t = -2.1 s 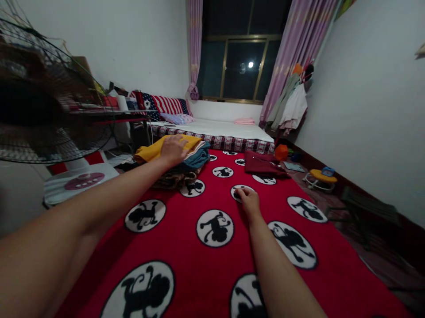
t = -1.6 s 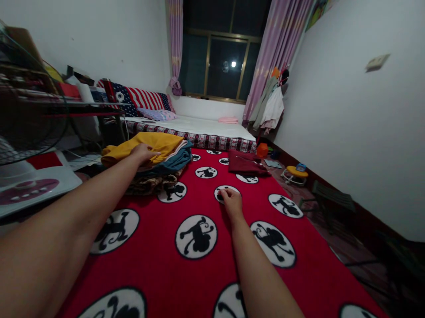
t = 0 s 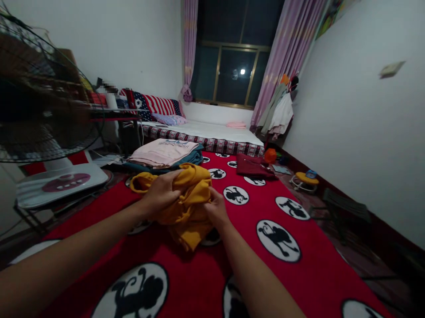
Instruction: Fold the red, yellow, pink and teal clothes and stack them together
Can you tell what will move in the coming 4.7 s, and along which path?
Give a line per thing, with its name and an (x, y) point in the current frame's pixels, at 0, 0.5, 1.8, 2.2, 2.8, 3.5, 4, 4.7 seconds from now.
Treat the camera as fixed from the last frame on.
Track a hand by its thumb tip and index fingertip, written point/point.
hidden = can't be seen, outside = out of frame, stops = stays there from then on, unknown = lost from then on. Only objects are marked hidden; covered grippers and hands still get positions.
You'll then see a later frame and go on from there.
yellow long-sleeved shirt: (186, 203) (231, 185) (221, 188) (224, 194) (231, 182) (233, 182) (245, 209) (244, 241)
left hand: (186, 184)/(187, 168) (221, 197)/(221, 185) (211, 182)/(203, 164) (214, 194)/(208, 179) (201, 178)/(201, 173) (204, 186)/(208, 183) (201, 179)/(204, 176) (204, 184)/(207, 180)
right hand: (200, 197)/(201, 188) (241, 188)/(259, 182) (227, 195)/(225, 193) (231, 186)/(237, 170) (242, 160)/(243, 155) (227, 211)/(224, 198) (265, 211)/(260, 209) (214, 189)/(226, 182)

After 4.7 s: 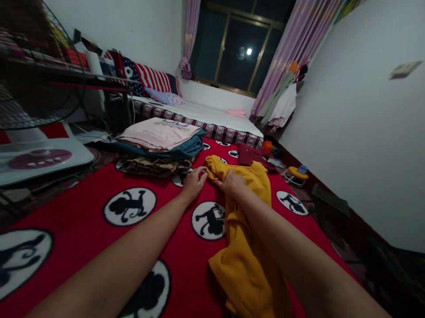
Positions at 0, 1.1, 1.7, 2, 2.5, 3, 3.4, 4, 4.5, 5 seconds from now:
yellow long-sleeved shirt: (244, 234) (236, 190) (242, 189) (265, 198) (258, 193) (262, 193) (264, 200) (222, 234) (221, 234) (225, 233)
left hand: (206, 173)/(208, 169) (203, 173)/(206, 166) (214, 184)/(214, 176) (220, 185)/(218, 184) (222, 200)/(232, 194) (195, 139)/(188, 142) (213, 194)/(232, 184) (202, 182)/(204, 181) (218, 186)/(230, 164) (211, 165)/(209, 166)

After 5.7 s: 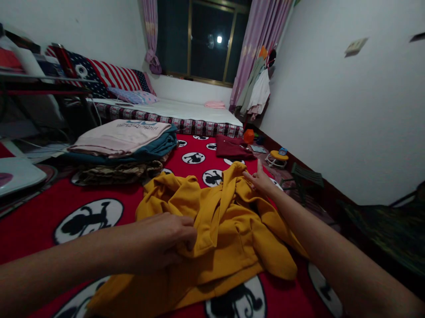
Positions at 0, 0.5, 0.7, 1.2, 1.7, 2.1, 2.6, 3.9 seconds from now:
yellow long-sleeved shirt: (212, 234) (212, 232) (208, 206) (207, 216) (204, 209) (205, 212) (204, 217) (210, 208)
right hand: (242, 174)/(257, 161) (256, 181)/(256, 183) (262, 138)/(264, 133) (253, 207)/(247, 195) (275, 205)/(267, 201) (254, 210)/(249, 196) (270, 225)/(271, 231) (242, 155)/(245, 154)

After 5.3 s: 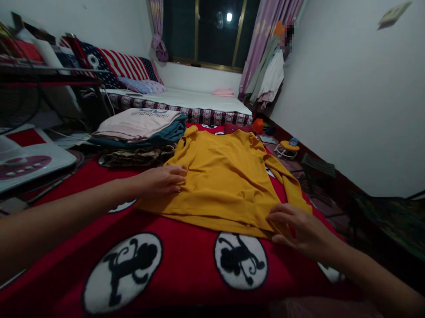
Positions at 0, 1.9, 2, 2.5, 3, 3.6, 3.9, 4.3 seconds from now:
yellow long-sleeved shirt: (222, 179) (225, 197) (223, 196) (227, 182) stops
pile of pink, teal and leopard-print clothes: (139, 136) (139, 136) (139, 136) (142, 133) (143, 132) (147, 126) (146, 125) (143, 124)
left hand: (177, 193)/(184, 188) (152, 220)/(152, 219) (158, 189)/(162, 190) (169, 164)/(161, 137) (155, 145)/(160, 134) (146, 130)/(154, 130) (137, 128)/(146, 128) (142, 149)/(153, 136)
right hand: (274, 231)/(267, 222) (277, 226)/(268, 209) (242, 200)/(238, 191) (194, 193)/(191, 184) (196, 195)/(191, 186) (197, 197)/(191, 187) (197, 197)/(191, 186) (195, 193)/(190, 186)

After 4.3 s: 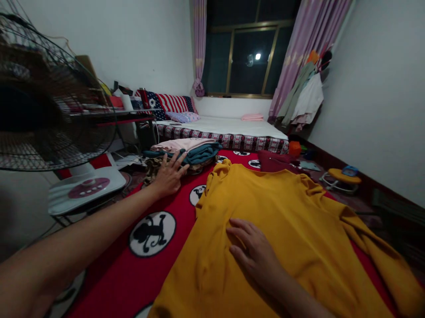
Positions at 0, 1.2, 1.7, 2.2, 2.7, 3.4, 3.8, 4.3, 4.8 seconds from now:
yellow long-sleeved shirt: (269, 230) (270, 237) (266, 234) (267, 238) (268, 231) (261, 233) (255, 242) (255, 245) (263, 239)
left hand: (179, 180)/(190, 167) (207, 175)/(204, 176) (212, 179)/(213, 175) (237, 187)/(239, 181) (236, 181)/(231, 174) (232, 179)/(225, 171) (234, 180)/(227, 172) (218, 201)/(222, 191) unknown
right hand: (233, 245)/(226, 233) (234, 246)/(227, 235) (235, 244)/(229, 235) (225, 263)/(218, 239) (239, 243)/(236, 221) (297, 175)/(298, 170) (259, 198)/(262, 185) (250, 218)/(249, 208) (200, 298)/(198, 296)

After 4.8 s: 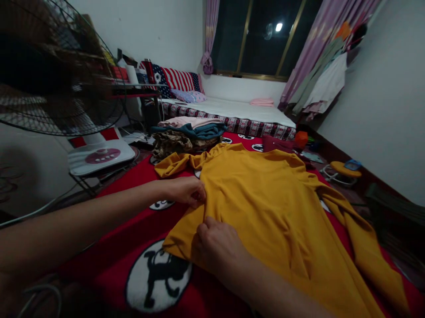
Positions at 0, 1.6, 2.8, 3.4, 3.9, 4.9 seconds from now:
yellow long-sleeved shirt: (256, 210) (249, 214) hidden (264, 221) (270, 224) (274, 213)
right hand: (200, 240)/(198, 239) (291, 217)/(290, 204) (226, 205)/(219, 204) (239, 190)/(234, 187) (260, 158)/(259, 154) (290, 174)/(290, 173)

